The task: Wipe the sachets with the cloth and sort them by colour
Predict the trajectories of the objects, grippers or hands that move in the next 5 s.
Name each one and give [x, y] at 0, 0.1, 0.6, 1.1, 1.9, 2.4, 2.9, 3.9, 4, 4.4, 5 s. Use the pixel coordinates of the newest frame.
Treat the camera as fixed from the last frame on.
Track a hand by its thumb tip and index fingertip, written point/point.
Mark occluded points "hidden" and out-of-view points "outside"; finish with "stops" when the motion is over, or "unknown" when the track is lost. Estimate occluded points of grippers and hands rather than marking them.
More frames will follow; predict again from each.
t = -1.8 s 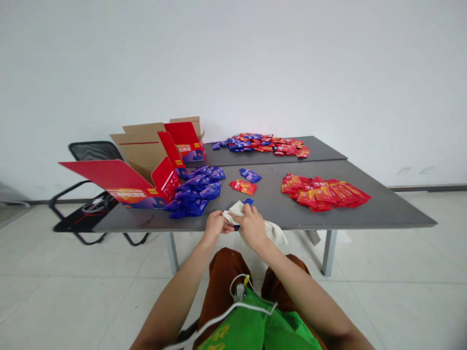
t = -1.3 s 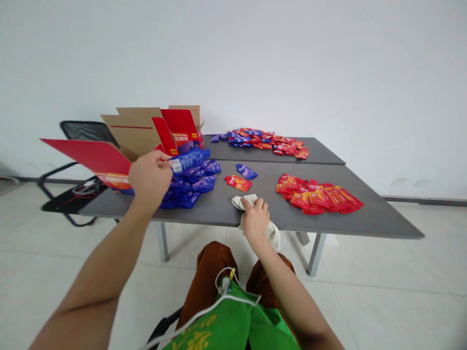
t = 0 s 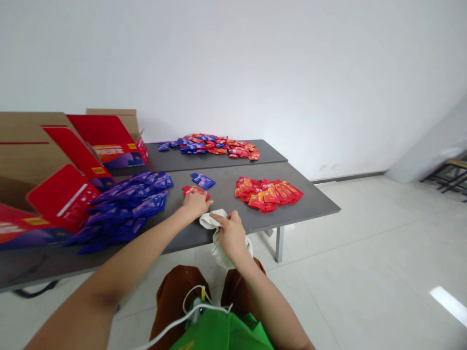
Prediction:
white cloth: [217, 233] [225, 232] [228, 224] [225, 220] [234, 218] [201, 239] [202, 246] [217, 242] [222, 241] [231, 246] [229, 246]
red sachet: [194, 193] [197, 199] [186, 226] [182, 230] [182, 227] [192, 222] [188, 223] [155, 208] [169, 192] hidden hidden
left hand: [211, 202]/[205, 197] [206, 213]/[208, 205] [191, 239]/[193, 226] [191, 238]/[164, 225] [196, 234]/[166, 218] [175, 223]/[179, 218] [172, 224]/[177, 218] [145, 215]/[139, 205] [151, 198]/[140, 188] [251, 166]/[252, 163] [219, 167]/[210, 168]
right hand: [224, 225]/[213, 215] [229, 221]/[216, 208] [200, 215]/[189, 208] [201, 215]/[186, 210] [205, 210]/[197, 206] [187, 229]/[166, 222] [184, 234]/[166, 226] [206, 222]/[202, 209] [206, 222]/[201, 210] [199, 231]/[199, 224] [201, 229]/[198, 217]

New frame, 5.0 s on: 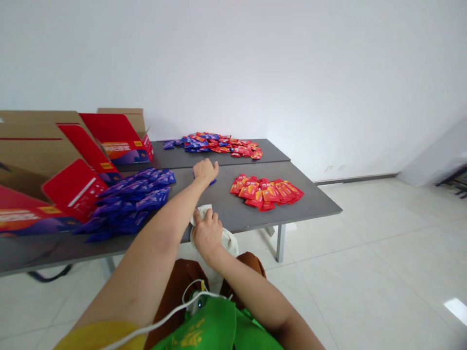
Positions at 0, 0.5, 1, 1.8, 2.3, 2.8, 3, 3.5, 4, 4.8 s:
white cloth: [226, 241] [213, 237] [216, 227] [218, 213] [224, 214] [210, 234] [199, 237] [204, 230] [204, 237] [235, 224]
blue sachet: [212, 181] [205, 183] [201, 204] [196, 216] [197, 215] [186, 207] [189, 225] [201, 211] [205, 207] [125, 172]
left hand: [219, 164]/[211, 165] [207, 198]/[212, 189] [189, 240]/[195, 229] [189, 235]/[195, 231] [185, 231]/[187, 221] [174, 217]/[178, 216] [181, 220]/[184, 218] [179, 220]/[184, 215] [178, 222]/[181, 215] [97, 180]/[101, 167]
right hand: [199, 223]/[197, 211] [211, 221]/[207, 207] [198, 218]/[191, 215] [203, 203]/[194, 203] [212, 197]/[204, 193] [207, 218]/[191, 208] [191, 221]/[176, 213] [186, 221]/[172, 215] [190, 219]/[178, 215] [211, 207]/[207, 204]

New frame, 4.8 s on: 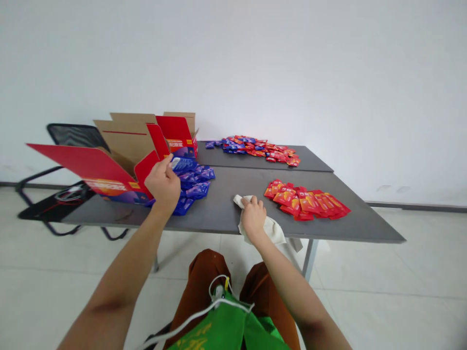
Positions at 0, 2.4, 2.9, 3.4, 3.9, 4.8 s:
white cloth: [269, 227] hidden [256, 224] [264, 220] [266, 216] [264, 201]
left hand: [170, 167]/[173, 158] [233, 154]/[235, 154] [226, 188]/[235, 189] [228, 178]/[233, 167] [254, 222]/[240, 208] [239, 220]/[240, 210]

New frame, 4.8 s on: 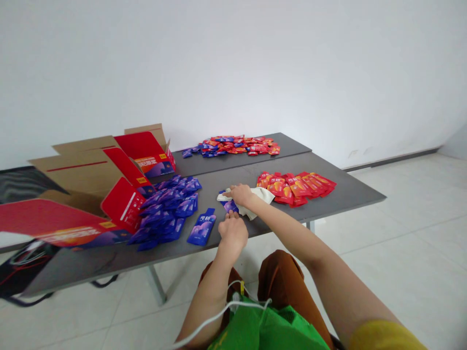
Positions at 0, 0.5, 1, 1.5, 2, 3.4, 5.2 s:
white cloth: [257, 197] [249, 197] [247, 208] [262, 220] [261, 215] [264, 222] [266, 217]
blue sachet: [229, 204] [226, 203] [223, 196] [232, 219] [231, 216] hidden hidden
left hand: [237, 225]/[235, 213] [238, 218]/[237, 221] [238, 204]/[237, 203] [228, 217]/[232, 214] [227, 227]/[232, 213] [166, 200]/[160, 200] [179, 169]/[186, 170]
right hand: [230, 196]/[224, 196] [226, 189]/[217, 188] [252, 198]/[234, 185] [240, 207]/[231, 200] [239, 205]/[226, 203] [246, 206]/[239, 195] [251, 208]/[240, 196]

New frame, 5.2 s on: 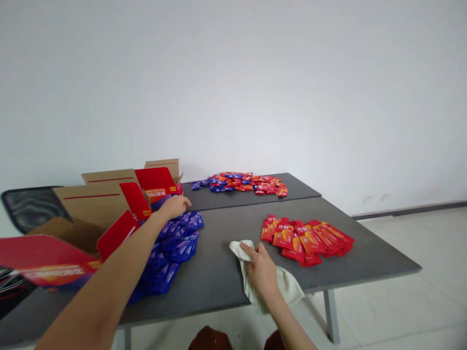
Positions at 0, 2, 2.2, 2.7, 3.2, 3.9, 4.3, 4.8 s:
white cloth: [271, 282] hidden hidden [258, 285] [257, 257] [257, 258] [256, 264] [261, 294]
red sachet: hidden hidden hidden [231, 250] [228, 264] [229, 268] [226, 271] [227, 250]
left hand: [183, 208]/[190, 209] [235, 184]/[234, 184] [235, 185]/[233, 185] [231, 257]/[230, 257] [233, 290]/[230, 282] [232, 288]/[230, 279] [232, 283]/[229, 283] [231, 266]/[226, 269]

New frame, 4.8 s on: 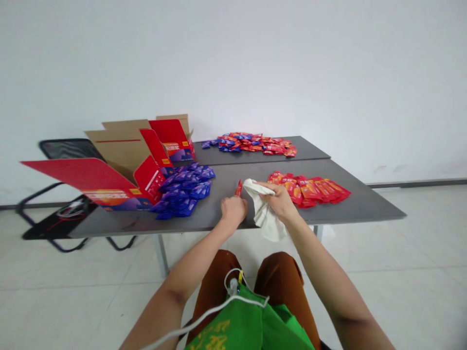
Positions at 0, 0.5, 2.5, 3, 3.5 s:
white cloth: [266, 214] [256, 214] [259, 212] [262, 224] [264, 222]
red sachet: [239, 190] [237, 207] hidden [230, 194] [281, 153]
left hand: [242, 200]/[237, 203] [234, 202]/[235, 216] unknown
right hand: [263, 194]/[252, 183] [243, 194]/[233, 190] [246, 201]/[235, 192] [254, 207]/[247, 195] [253, 204]/[248, 199]

